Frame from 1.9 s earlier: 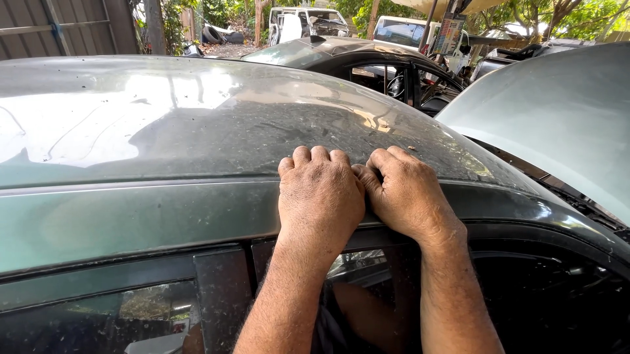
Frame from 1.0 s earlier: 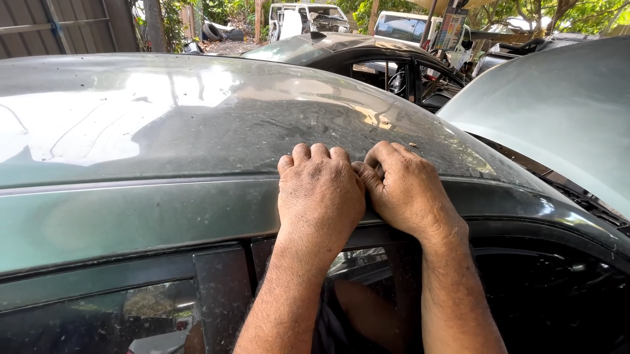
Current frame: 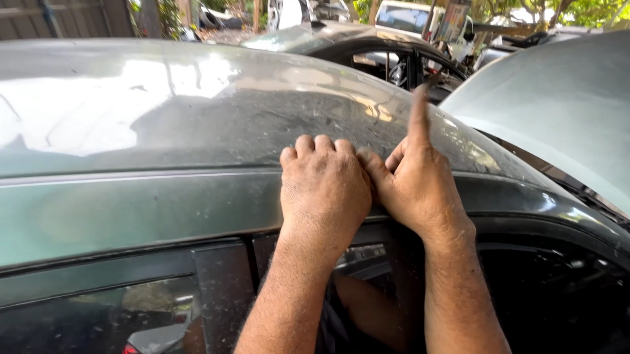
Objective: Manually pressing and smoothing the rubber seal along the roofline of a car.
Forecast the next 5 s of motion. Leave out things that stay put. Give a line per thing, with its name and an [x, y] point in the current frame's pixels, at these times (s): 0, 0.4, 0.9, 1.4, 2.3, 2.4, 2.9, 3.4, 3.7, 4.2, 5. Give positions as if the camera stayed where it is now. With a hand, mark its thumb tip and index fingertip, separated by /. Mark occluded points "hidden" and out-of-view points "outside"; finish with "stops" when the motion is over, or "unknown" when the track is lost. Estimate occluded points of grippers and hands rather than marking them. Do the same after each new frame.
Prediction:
left hand: [354, 165]/[336, 162] [360, 169]/[342, 160] [358, 171]/[337, 165] [360, 171]/[339, 166] [360, 171]/[340, 166] [359, 172]/[340, 167] [356, 171]/[336, 166] [356, 172]/[337, 167] [355, 173]/[335, 155] [356, 174]/[332, 120] [354, 171]/[337, 172]
right hand: [363, 157]/[419, 96] [368, 165]/[373, 159] [367, 165]/[384, 170] [368, 166]/[385, 168] [368, 168]/[386, 172] [368, 168]/[385, 171] [364, 167]/[383, 170] [370, 169]/[384, 170] [360, 172]/[392, 117] [368, 172]/[370, 160] [367, 173]/[373, 159]

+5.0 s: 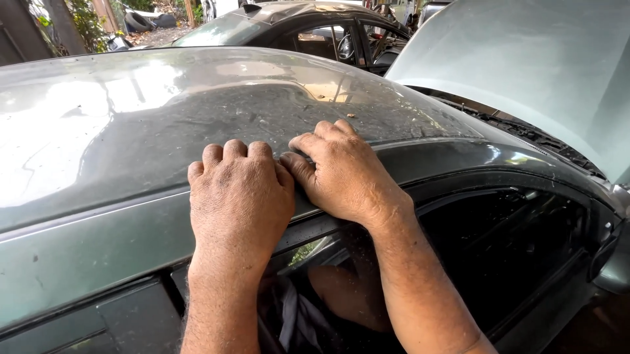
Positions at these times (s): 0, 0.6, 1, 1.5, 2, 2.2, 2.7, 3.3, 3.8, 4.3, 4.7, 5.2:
left hand: [272, 162]/[257, 166] [271, 160]/[257, 164] [271, 160]/[257, 163] [273, 161]/[258, 163] [276, 159]/[259, 153] [277, 157]/[261, 153] [273, 158]/[259, 155] [272, 158]/[256, 156] [279, 161]/[261, 153] stops

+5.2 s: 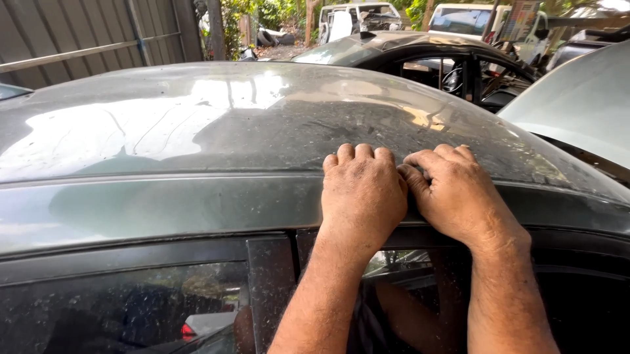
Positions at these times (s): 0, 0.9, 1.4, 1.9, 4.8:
left hand: [396, 176]/[379, 166] [398, 177]/[380, 169] [396, 175]/[383, 166] [173, 168]/[158, 167] [115, 160]/[109, 172]
right hand: [406, 172]/[409, 162] [410, 173]/[413, 168] [401, 164]/[418, 171] [433, 173]/[448, 177] [532, 200]/[555, 176]

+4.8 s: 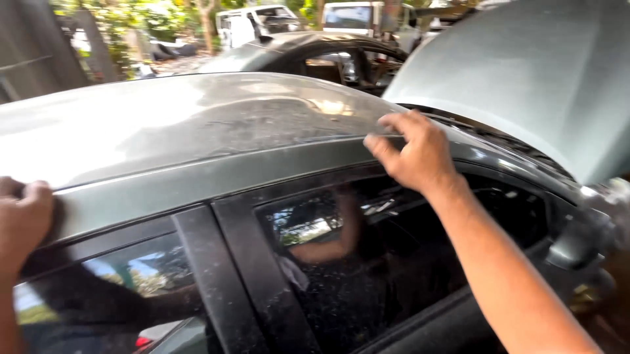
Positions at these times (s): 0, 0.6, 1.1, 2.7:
left hand: [30, 186]/[25, 200] [47, 189]/[36, 203] [49, 189]/[45, 205] [28, 196]/[23, 205]
right hand: [372, 143]/[384, 126] [389, 130]/[396, 137] [393, 131]/[399, 130] [393, 133]/[415, 118]

